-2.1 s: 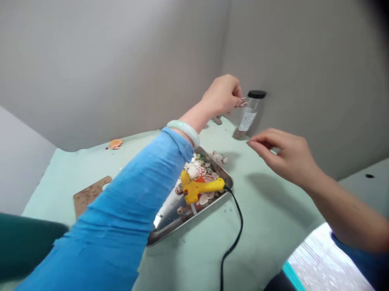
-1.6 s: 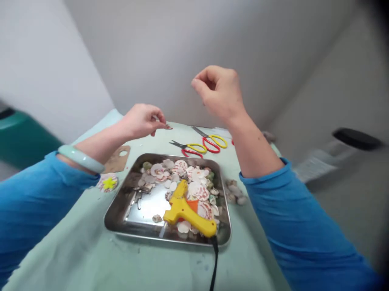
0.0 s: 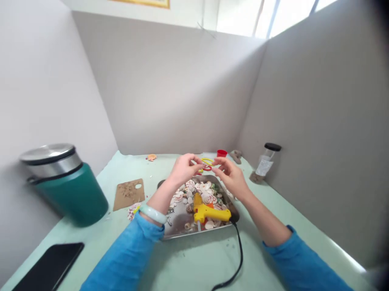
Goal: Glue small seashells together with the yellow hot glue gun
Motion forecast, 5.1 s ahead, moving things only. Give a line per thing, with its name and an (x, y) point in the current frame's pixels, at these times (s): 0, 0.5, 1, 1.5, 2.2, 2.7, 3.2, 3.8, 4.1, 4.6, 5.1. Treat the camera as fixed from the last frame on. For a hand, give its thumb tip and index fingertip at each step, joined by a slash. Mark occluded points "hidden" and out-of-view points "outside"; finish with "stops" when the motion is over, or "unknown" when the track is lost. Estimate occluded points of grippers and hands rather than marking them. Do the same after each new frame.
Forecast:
small red-and-white seashell piece: (206, 167) (215, 184) (208, 191) stops
left hand: (207, 166)/(203, 166) (216, 187)/(213, 185) (208, 193)/(207, 193) (205, 196)/(207, 197) (212, 197)/(207, 191) (211, 194)/(210, 190) (210, 194)/(210, 191) (215, 196)/(209, 192) (213, 194)/(208, 194) (212, 195)/(208, 195) (213, 195)/(207, 186)
right hand: (214, 169)/(214, 161) (219, 187)/(215, 187) (211, 192)/(207, 193) (211, 197)/(207, 198) (213, 193)/(210, 195) (215, 195)/(214, 200) (215, 195)/(213, 198) (214, 193)/(211, 194) (214, 194)/(211, 195) (214, 196)/(210, 196) (215, 195)/(212, 192)

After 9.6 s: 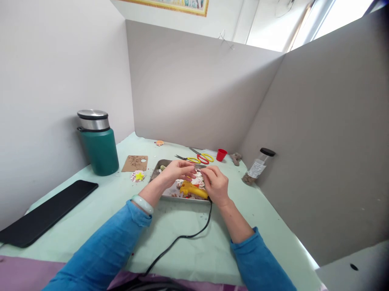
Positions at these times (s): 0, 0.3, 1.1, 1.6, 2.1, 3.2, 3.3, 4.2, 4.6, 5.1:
yellow hot glue gun: (191, 189) (191, 189) (191, 189) (191, 189) (191, 189) (191, 189) (191, 189) (191, 189) (191, 185) (212, 165)
small red-and-white seashell piece: (198, 171) (197, 169) (199, 171) (198, 172) (201, 170) (198, 169) (198, 170) (191, 167) (185, 163) (186, 164)
left hand: (197, 168)/(195, 168) (196, 168)/(195, 166) (195, 171)/(196, 170) (192, 171)/(195, 173) (198, 170)/(197, 170) (198, 171)/(197, 171) (198, 171)/(198, 171) (191, 164)/(192, 164) (185, 160)/(184, 158) (186, 161)/(185, 160)
right hand: (205, 174)/(200, 172) (203, 174)/(197, 172) (201, 174)/(200, 168) (199, 175)/(198, 168) (200, 173)/(202, 168) (202, 173)/(200, 171) (202, 173)/(200, 171) (192, 184)/(196, 181) (194, 188)/(195, 185) (204, 171)/(201, 169)

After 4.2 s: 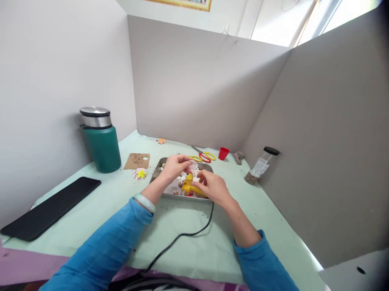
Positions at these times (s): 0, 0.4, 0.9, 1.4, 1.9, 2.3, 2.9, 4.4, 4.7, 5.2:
yellow hot glue gun: (191, 188) (192, 183) (214, 164) (201, 171) (200, 172) (199, 173) stops
small red-and-white seashell piece: (193, 165) (187, 161) (188, 162) (186, 159) stops
left hand: (193, 163)/(194, 162) (186, 158)/(186, 156) stops
right hand: (194, 182)/(198, 179) (195, 186)/(197, 183) (206, 169)/(203, 168) (197, 179)/(196, 175) (197, 179)/(196, 176) (198, 182)/(197, 180) stops

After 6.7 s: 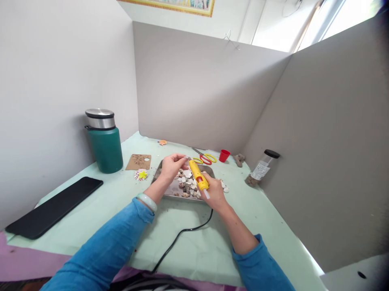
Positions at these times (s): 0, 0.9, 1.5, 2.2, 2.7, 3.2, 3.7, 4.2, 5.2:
yellow hot glue gun: (198, 175) (198, 175) (197, 175) (197, 175) (197, 175) (216, 167) stops
small red-and-white seashell piece: (187, 160) (185, 160) (186, 160) (186, 159) (187, 160) (199, 169) stops
left hand: (189, 158)/(187, 158) (187, 157)/(186, 157) (188, 157)/(186, 157) (188, 158)/(188, 158) (189, 158)/(187, 158) (199, 167)/(197, 167) (200, 170)/(196, 168) (199, 169)/(195, 168) (197, 169)/(198, 170)
right hand: (200, 185)/(197, 181) (200, 185)/(197, 180) (199, 185)/(196, 179) (199, 185)/(196, 179) (199, 185)/(196, 180) (204, 173)/(208, 169) stops

